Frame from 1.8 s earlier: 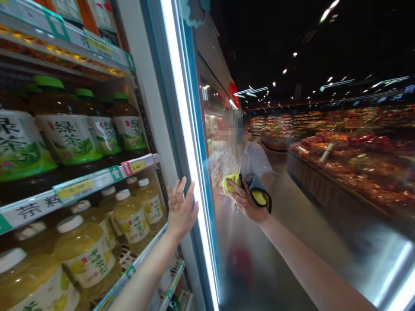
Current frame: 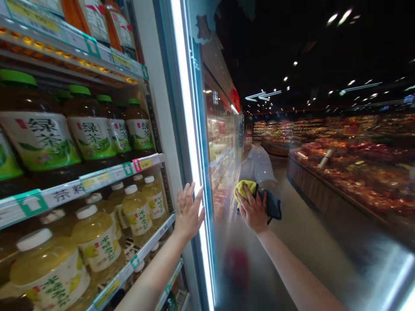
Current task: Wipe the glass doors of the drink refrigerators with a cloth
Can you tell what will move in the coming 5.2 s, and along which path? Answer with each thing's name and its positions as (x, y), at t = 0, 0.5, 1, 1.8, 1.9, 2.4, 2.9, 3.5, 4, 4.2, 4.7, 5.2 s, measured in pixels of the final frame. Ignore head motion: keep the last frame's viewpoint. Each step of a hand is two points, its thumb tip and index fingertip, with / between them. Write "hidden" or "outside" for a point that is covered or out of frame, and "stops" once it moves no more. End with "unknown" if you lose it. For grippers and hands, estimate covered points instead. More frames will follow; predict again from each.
yellow and dark gray cleaning cloth: (255, 198) (282, 203) (310, 210) (351, 195) (371, 206) (399, 216) outside (404, 221) outside outside outside outside
left hand: (201, 205)/(203, 188) (217, 202)/(220, 184) (233, 201)/(239, 185) (276, 209)/(282, 191) (281, 212)/(288, 194) (309, 218)/(321, 201) (333, 219)/(350, 204) (346, 220)/(366, 205) (352, 222)/(373, 206) (354, 220)/(377, 206) (371, 213)/(396, 195) (371, 221)/(386, 205)
right hand: (238, 203)/(231, 192) (263, 205)/(259, 191) (291, 206)/(296, 191) (332, 200)/(325, 186) (344, 206)/(347, 191) (371, 211)/(377, 197) (395, 205)/(404, 191) (387, 221)/(385, 206) (403, 215)/(393, 196) outside outside outside

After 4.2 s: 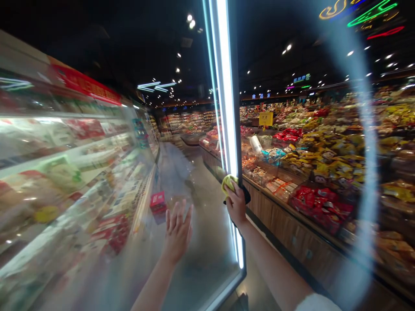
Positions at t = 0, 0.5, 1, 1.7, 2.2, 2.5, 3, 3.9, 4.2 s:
yellow and dark gray cleaning cloth: (233, 188) (237, 107) (239, 164) (223, 184) (202, 203) (215, 195) (186, 211) (135, 259) (94, 306)
left hand: (190, 224)/(193, 207) (197, 212)/(199, 194) (199, 218)/(202, 201) (188, 233)/(187, 215) (171, 248)/(169, 226) (152, 259)/(147, 236) (119, 284)/(115, 257) outside outside
right hand: (231, 195)/(224, 183) (225, 110)/(232, 89) (232, 166)/(238, 151) (215, 190)/(215, 179) (197, 213)/(191, 201) (201, 202)/(205, 187) (170, 223)/(171, 206) (119, 276)/(108, 260) outside

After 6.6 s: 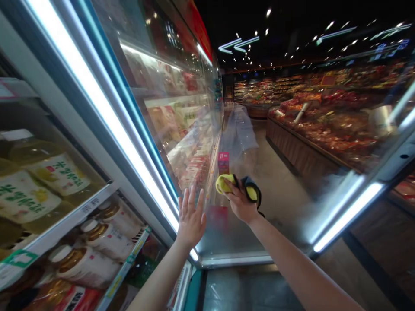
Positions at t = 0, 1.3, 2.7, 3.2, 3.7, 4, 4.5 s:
yellow and dark gray cleaning cloth: (237, 187) (303, 179) (358, 167) (399, 165) (397, 160) (375, 181) (363, 175)
left hand: (202, 212)/(203, 193) (250, 198)/(265, 185) (296, 194)/(313, 183) (310, 193)/(325, 183) (319, 194)/(334, 185) (312, 204)/(328, 201) (302, 208)/(317, 206)
right hand: (231, 197)/(222, 192) (291, 184)/(297, 168) (343, 173)/(347, 157) (378, 164)/(409, 153) (376, 158)/(412, 146) (358, 177)/(389, 170) (347, 177)/(350, 167)

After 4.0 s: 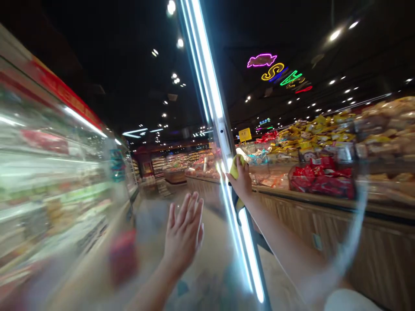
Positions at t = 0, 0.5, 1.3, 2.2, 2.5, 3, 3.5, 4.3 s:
yellow and dark gray cleaning cloth: (238, 169) (219, 161) (222, 183) (180, 217) (145, 210) (110, 232) (63, 259) outside
left hand: (202, 222)/(203, 199) (193, 238)/(198, 216) (155, 252)/(158, 224) outside/(71, 271) outside/(27, 291) outside unknown
right hand: (228, 172)/(237, 156) (212, 168)/(207, 157) (214, 187)/(208, 175) (173, 231)/(154, 226) (128, 231)/(111, 217) (78, 262)/(62, 251) (6, 310)/outside outside

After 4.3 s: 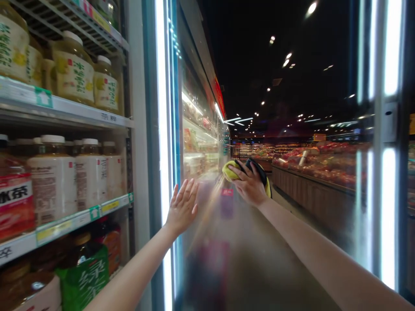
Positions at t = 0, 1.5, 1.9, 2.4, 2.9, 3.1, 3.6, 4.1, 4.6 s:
yellow and dark gray cleaning cloth: (245, 175) (194, 162) (193, 196) (171, 141) (174, 177) (179, 201) (194, 200) (207, 200) (231, 200)
left hand: (197, 202)/(199, 184) (169, 219)/(170, 197) (159, 224)/(161, 201) (150, 212)/(149, 189) (144, 216)/(147, 194) (142, 220)/(146, 198) (155, 231)/(160, 208) (169, 231)/(174, 208) (189, 227)/(192, 206)
right hand: (232, 184)/(224, 181) (184, 169)/(173, 165) (179, 203)/(168, 204) (160, 146)/(149, 146) (161, 185)/(147, 180) (166, 216)/(154, 213) (179, 213)/(173, 206) (193, 215)/(185, 210) (217, 210)/(211, 202)

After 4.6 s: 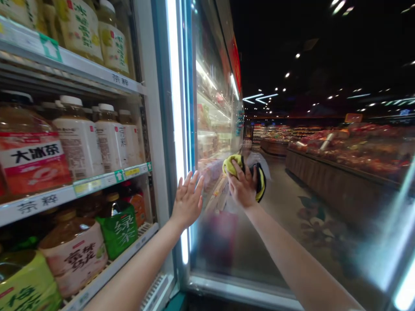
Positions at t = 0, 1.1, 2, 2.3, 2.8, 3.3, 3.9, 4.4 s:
yellow and dark gray cleaning cloth: (243, 175) (286, 196) (344, 199) (386, 189) (404, 192) (409, 180) outside outside
left hand: (201, 196)/(204, 177) (234, 195)/(240, 177) (269, 197)/(279, 181) (284, 198)/(295, 181) (309, 202)/(327, 186) (324, 203)/(344, 188) (331, 200)/(355, 184) (338, 207)/(361, 192)
right hand: (228, 182)/(222, 175) (276, 198)/(270, 187) (326, 194)/(327, 181) (359, 186)/(366, 172) (377, 187)/(387, 172) (392, 179)/(394, 161) (401, 156)/(400, 137) (414, 214)/(407, 196)

